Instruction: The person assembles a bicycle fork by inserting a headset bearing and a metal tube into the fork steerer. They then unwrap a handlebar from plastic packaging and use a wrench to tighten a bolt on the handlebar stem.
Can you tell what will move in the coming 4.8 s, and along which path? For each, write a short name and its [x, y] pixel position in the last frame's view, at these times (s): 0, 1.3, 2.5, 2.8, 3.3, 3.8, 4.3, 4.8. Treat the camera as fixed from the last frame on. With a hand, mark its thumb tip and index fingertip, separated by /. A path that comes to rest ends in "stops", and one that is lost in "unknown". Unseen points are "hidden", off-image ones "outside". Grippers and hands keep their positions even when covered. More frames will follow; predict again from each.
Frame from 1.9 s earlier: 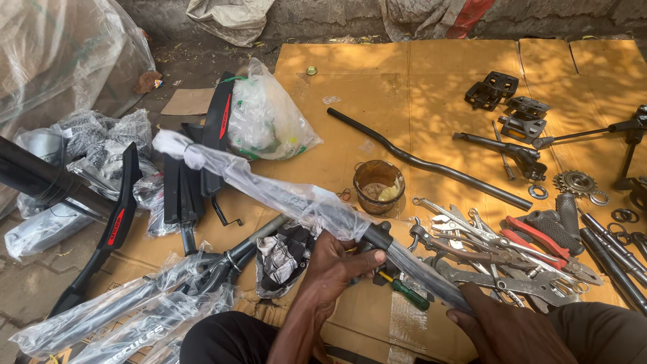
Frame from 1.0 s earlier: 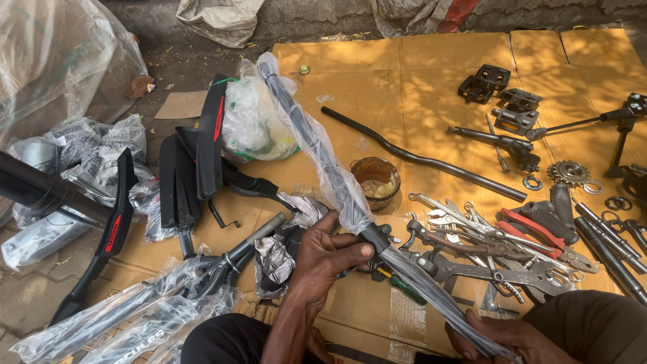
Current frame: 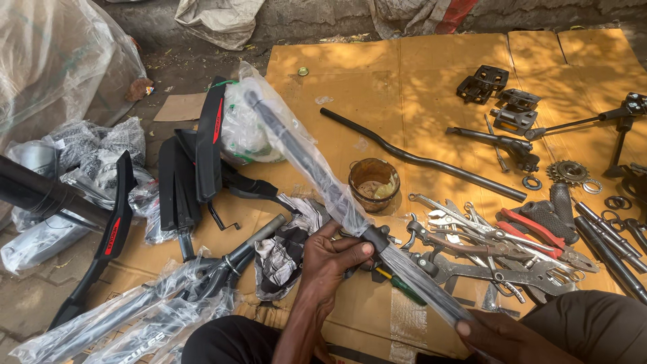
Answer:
plastic-wrapped handlebar: [354, 215] [346, 227] [321, 211] [322, 217] [313, 222] [320, 214] [319, 196] [325, 195]
black handlebar stem: [366, 251] [351, 266] [337, 242] [339, 239] [376, 248] [374, 256] [378, 240] [428, 221]
left hand: [371, 248]/[363, 221] [318, 212]/[359, 235] [338, 226]/[341, 225] [346, 234]/[346, 229] [394, 245]/[393, 254] [275, 189]/[291, 186] [287, 160]/[298, 178] [284, 177]/[301, 185]
right hand: [454, 320]/[454, 355] [398, 269]/[398, 295] [401, 190]/[403, 182] [397, 191]/[399, 180] [416, 241]/[417, 231] [424, 226]/[426, 220] [373, 251]/[377, 236] [412, 217]/[430, 214]

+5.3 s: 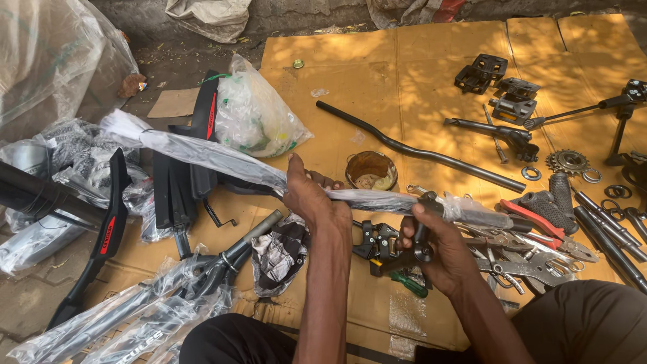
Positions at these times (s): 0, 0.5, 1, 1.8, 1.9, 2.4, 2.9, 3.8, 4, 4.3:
plastic-wrapped handlebar: [308, 188] [195, 186] [299, 168] [357, 195] [359, 196] [374, 203] [388, 201] [389, 204] [390, 206] [384, 202]
black handlebar stem: [422, 243] [519, 266] [485, 205] [555, 137] [574, 131] [568, 170] [429, 217] [471, 196] [457, 201] [423, 241]
left hand: [291, 155]/[303, 176] [162, 154]/[175, 175] [341, 145]/[327, 157] [380, 198]/[375, 192] [379, 199]/[366, 199] [387, 208]/[381, 201] [406, 212]/[388, 212] [368, 239]/[355, 217] [365, 244]/[358, 234] [362, 228]/[358, 214]
right hand: [417, 204]/[414, 216] [560, 212]/[541, 217] [496, 161]/[492, 146] [560, 65]/[542, 73] [565, 78]/[548, 73] [535, 128]/[533, 143] [411, 205]/[405, 200] [459, 195]/[456, 203] [437, 211]/[445, 208] [404, 223]/[409, 225]

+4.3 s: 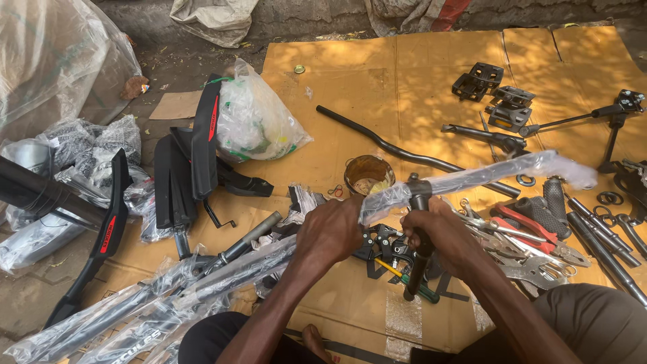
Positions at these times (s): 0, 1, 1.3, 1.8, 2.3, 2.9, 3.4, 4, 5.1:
plastic-wrapped handlebar: [384, 200] [396, 198] [438, 197] [429, 192] [419, 204] [402, 215] [387, 193] [378, 187] [366, 178]
black handlebar stem: [422, 238] [404, 233] [430, 231] [408, 225] [401, 203] [383, 213] [373, 205] [367, 214] [358, 204]
left hand: [363, 225]/[358, 211] [369, 238]/[350, 235] [327, 232]/[323, 214] [391, 204]/[396, 217] [425, 217]/[411, 203] [403, 219]/[390, 202] [392, 199]/[378, 178] [321, 180]/[355, 177] [319, 166]/[355, 172]
right hand: [404, 220]/[408, 223] [453, 198]/[460, 185] [523, 213]/[542, 197] [513, 211]/[519, 201] [486, 272]/[490, 283] [476, 274]/[463, 262] [471, 233]/[477, 228] [472, 174]/[472, 168] [483, 163]/[494, 157]

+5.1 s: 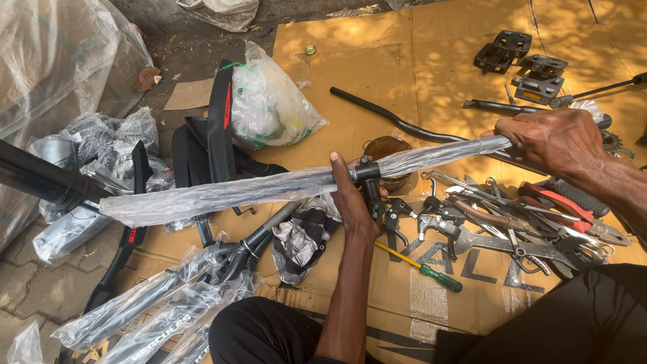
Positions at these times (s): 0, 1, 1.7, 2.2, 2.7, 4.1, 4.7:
plastic-wrapped handlebar: [379, 168] [381, 166] [385, 154] [388, 112] [402, 128] [382, 126] [334, 126]
black handlebar stem: [372, 195] [373, 188] [361, 168] [424, 186] [420, 212] [407, 201] [347, 227]
left hand: [331, 158]/[368, 162] [393, 184]/[348, 172] [369, 164]/[364, 154] [410, 96]/[399, 100] [418, 117]/[413, 127] [400, 109]/[395, 115] [349, 115]/[347, 120]
right hand: [503, 147]/[514, 140] [511, 143]/[525, 142] [481, 163]/[486, 127] [471, 137]/[460, 138] [417, 139]/[424, 133] [423, 132]/[413, 156] [395, 226]/[399, 221]

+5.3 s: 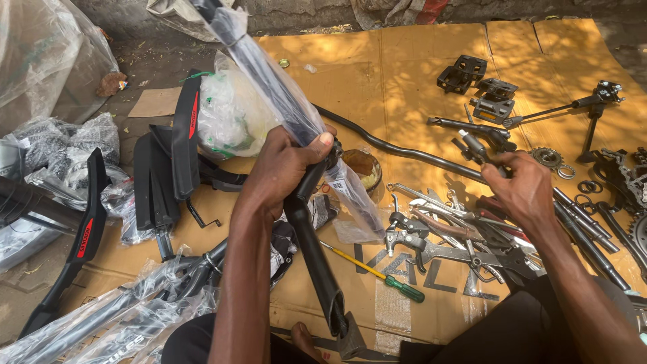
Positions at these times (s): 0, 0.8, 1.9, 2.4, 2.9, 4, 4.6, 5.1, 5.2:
plastic-wrapped handlebar: [318, 147] [354, 133] [377, 141] [381, 141] [385, 137] [380, 132] [383, 134] [386, 139] [389, 137]
black handlebar stem: [308, 243] [341, 224] [377, 229] [386, 229] [394, 225] [396, 207] [395, 211] [379, 222] [378, 226]
silver ring wrench: [505, 174] [435, 181] [406, 192] [425, 161] [428, 160] [424, 154] [468, 161] [499, 117] [499, 101]
left hand: [331, 138]/[332, 142] [369, 121]/[355, 142] [392, 134]/[369, 150] [399, 132]/[373, 146] [399, 128]/[373, 139] [396, 121]/[375, 133] [397, 123]/[379, 139] [403, 128]/[377, 142] [404, 130]/[380, 145]
right hand: [487, 168]/[495, 160] [426, 164]/[419, 162] [404, 169]/[393, 182] [397, 154]/[405, 155] [405, 151]/[403, 161] [400, 147]/[408, 141] [423, 160]/[423, 154] [436, 165]/[421, 150] [435, 165]/[425, 149]

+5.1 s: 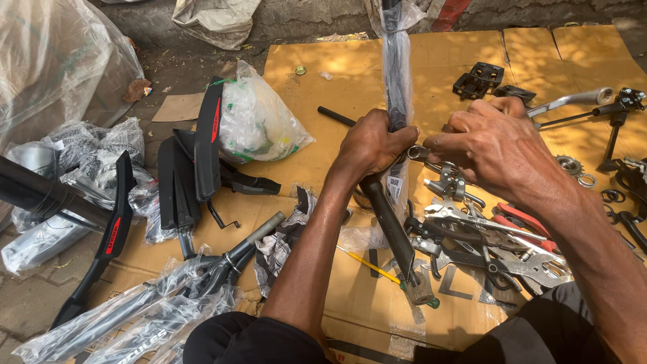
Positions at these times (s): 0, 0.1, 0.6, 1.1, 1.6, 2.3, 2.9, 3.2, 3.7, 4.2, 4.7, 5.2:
plastic-wrapped handlebar: [398, 142] [401, 140] [394, 144] [395, 148] [398, 152] [389, 151] [393, 153] [385, 150] [397, 157] [382, 148] [393, 153] [397, 153]
black handlebar stem: [389, 222] [389, 226] [384, 230] [382, 243] [383, 244] [375, 243] [383, 251] [369, 245] [381, 247] [375, 243] [373, 247] [369, 251]
silver ring wrench: [511, 121] [511, 105] [435, 215] [458, 194] [510, 146] [451, 216] [440, 195] [404, 210] [498, 100] [402, 202] [506, 138] [413, 204]
left hand: [415, 132]/[389, 144] [416, 133]/[392, 147] [408, 136]/[384, 155] [410, 144]/[394, 159] [414, 145]/[391, 161] [404, 146]/[387, 161] [409, 149]/[389, 164] [400, 144]/[390, 159] [409, 150]/[392, 158] [399, 144]/[380, 157] [405, 145]/[385, 154] [411, 150]/[388, 160]
right hand: [447, 168]/[433, 152] [447, 168]/[437, 152] [422, 183]/[419, 202] [424, 173]/[425, 190] [438, 180]/[437, 170] [420, 203]/[415, 211] [421, 176]/[419, 189] [406, 192]/[391, 205] [441, 161]/[432, 157] [410, 186]/[392, 198] [443, 176]/[432, 164] [420, 181]/[408, 202]

